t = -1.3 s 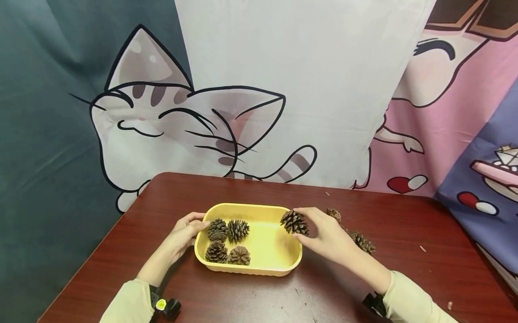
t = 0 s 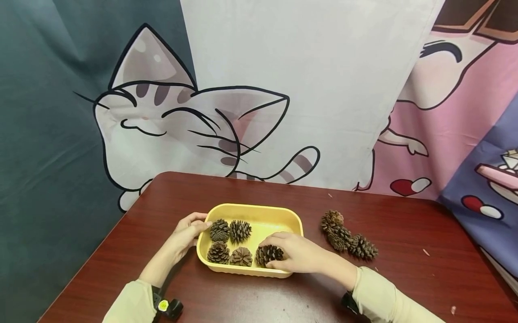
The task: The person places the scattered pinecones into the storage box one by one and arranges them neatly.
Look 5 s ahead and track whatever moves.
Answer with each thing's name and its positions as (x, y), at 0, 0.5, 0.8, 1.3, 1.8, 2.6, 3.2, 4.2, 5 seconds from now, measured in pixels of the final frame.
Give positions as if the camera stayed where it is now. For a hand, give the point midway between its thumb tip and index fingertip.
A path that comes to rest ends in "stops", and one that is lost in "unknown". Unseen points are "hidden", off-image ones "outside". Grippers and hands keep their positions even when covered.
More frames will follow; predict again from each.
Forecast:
long dark pinecone: (363, 248) (363, 248) (363, 248) (363, 248) (363, 248) (363, 248) (363, 248) (371, 244) (354, 232)
right hand: (262, 257) (255, 257) (257, 256) (269, 252) (295, 243) (346, 236) (363, 244) (370, 243) (351, 231)

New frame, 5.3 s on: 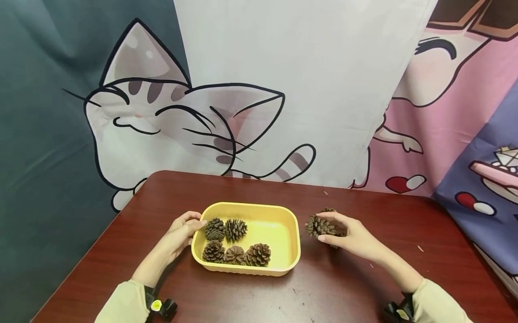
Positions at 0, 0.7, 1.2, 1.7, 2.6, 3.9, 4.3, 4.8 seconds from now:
long dark pinecone: (321, 227) (274, 218) (264, 217) (261, 225) stops
right hand: (318, 227) (269, 218) (257, 217) (254, 225) (254, 227) (299, 238) (322, 236) (334, 236)

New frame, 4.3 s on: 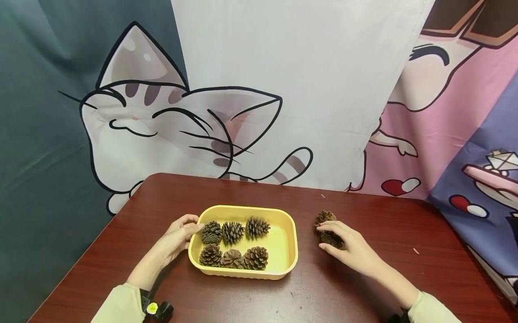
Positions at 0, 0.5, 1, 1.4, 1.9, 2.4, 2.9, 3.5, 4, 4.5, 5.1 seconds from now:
greenish-brown pinecone: (332, 238) (332, 236) (332, 238) (332, 237) (334, 239) (338, 241) (326, 238) (305, 237) (284, 239) (280, 251) (277, 258)
right hand: (319, 238) (331, 238) (332, 238) (333, 238) (334, 238) (339, 240) (328, 240) (304, 239) (282, 242) (278, 253) (269, 260)

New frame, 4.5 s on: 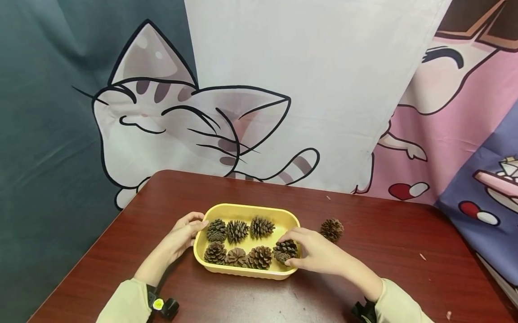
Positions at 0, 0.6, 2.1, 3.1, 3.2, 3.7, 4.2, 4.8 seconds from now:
right hand: (282, 253) (273, 260) (294, 245) (324, 233) stops

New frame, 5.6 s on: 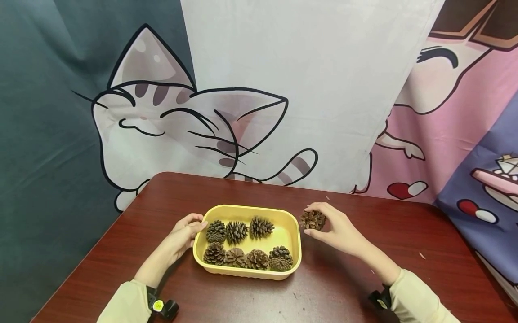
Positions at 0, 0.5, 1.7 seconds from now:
reddish-brown pinecone: (313, 220) (290, 222) (279, 233)
right hand: (305, 222) (285, 224) (275, 237)

